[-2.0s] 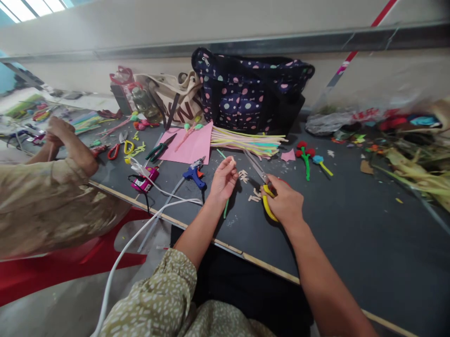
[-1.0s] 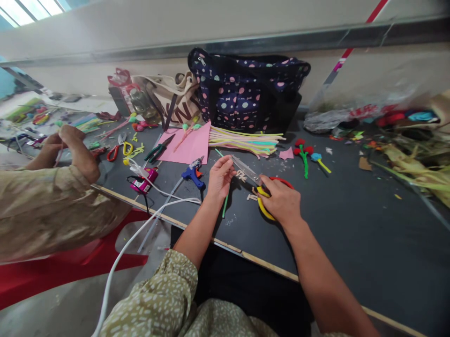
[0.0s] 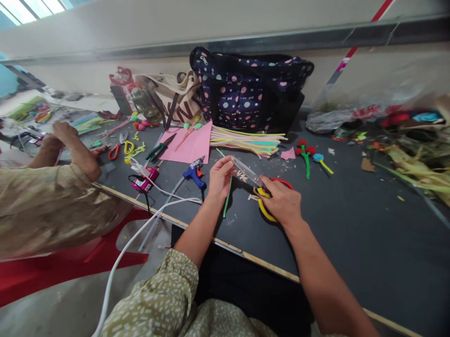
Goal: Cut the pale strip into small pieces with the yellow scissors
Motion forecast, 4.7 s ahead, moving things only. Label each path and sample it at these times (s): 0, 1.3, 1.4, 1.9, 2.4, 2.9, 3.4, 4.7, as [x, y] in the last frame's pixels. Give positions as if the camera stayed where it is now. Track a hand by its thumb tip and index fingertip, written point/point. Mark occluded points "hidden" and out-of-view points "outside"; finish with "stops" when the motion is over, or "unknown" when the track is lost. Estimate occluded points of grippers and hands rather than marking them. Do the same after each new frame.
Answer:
yellow and red handled scissors: [259, 188] [259, 188] [259, 188] [265, 184] [260, 188] [260, 188] [260, 188] [272, 181]
right hand: [262, 189]/[261, 177] [262, 188]/[260, 178] [262, 189]/[259, 178] [265, 188]/[266, 174] [260, 190]/[260, 178] [260, 191]/[259, 179] [263, 191]/[259, 179] [271, 187]/[270, 176]

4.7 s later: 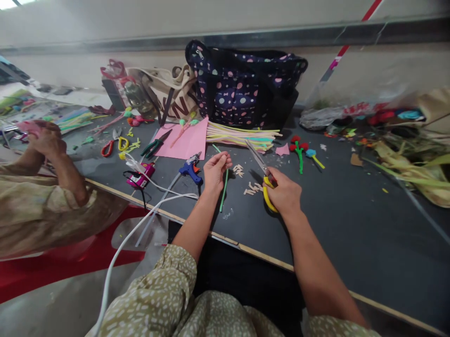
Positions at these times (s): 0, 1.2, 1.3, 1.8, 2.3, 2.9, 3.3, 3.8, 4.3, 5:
yellow and red handled scissors: [267, 176] [278, 170] [277, 170] [274, 172] [274, 174] stops
small pale strip: [226, 155] hidden hidden hidden [245, 163] [246, 166] hidden hidden hidden [237, 160]
left hand: [228, 156]/[226, 154] [248, 175]/[250, 175] [250, 180]/[252, 181] [253, 186]/[254, 188] [246, 165]/[245, 163] [245, 168]/[247, 166] [253, 181]/[255, 182] [248, 179]/[251, 181] [246, 194]/[244, 191] [239, 161]/[234, 159]
right hand: [266, 182]/[265, 171] [275, 178]/[277, 166] [275, 178]/[276, 167] [273, 179]/[274, 168] [271, 180]/[272, 169] [270, 180]/[271, 170] [271, 180]/[271, 170] [271, 180]/[272, 170] [272, 179]/[272, 170] [269, 180]/[268, 172]

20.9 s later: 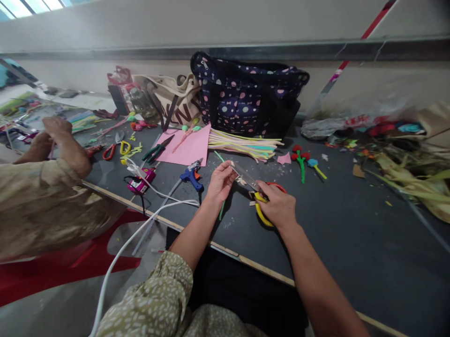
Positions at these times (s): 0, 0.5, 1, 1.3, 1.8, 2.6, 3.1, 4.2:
yellow and red handled scissors: [257, 192] [257, 192] [259, 191] [263, 189] [259, 192] [278, 181] stops
light green pipe cleaner: [224, 203] [224, 203] [224, 203] [224, 203] [224, 203] [224, 203] [229, 186] [237, 180]
left hand: [235, 167]/[231, 163] [235, 166]/[231, 163] [234, 166]/[230, 162] [233, 165]/[231, 160] [233, 165]/[230, 163] [230, 179]/[229, 178] [232, 174]/[232, 176] [226, 152]/[223, 159]
right hand: [262, 193]/[257, 182] [260, 193]/[257, 182] [259, 193]/[258, 182] [262, 192]/[262, 179] [262, 193]/[258, 183] [278, 188]/[278, 175] stops

